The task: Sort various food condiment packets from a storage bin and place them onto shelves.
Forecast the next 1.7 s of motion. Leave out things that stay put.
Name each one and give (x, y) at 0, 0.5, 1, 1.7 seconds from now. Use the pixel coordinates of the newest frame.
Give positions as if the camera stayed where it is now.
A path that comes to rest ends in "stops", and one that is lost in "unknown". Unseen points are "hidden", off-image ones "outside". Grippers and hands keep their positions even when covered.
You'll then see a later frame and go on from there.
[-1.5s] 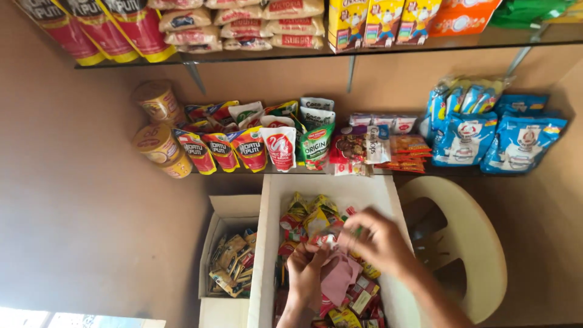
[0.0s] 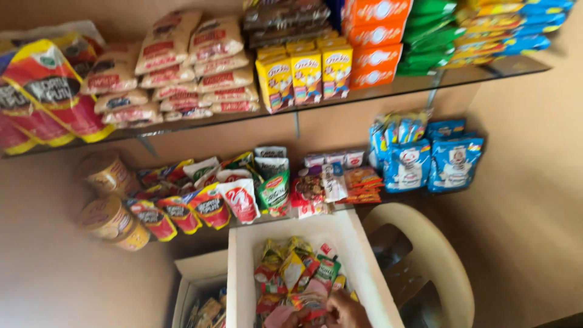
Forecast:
red and yellow condiment pouch: (312, 308) (323, 246) (349, 98) outside

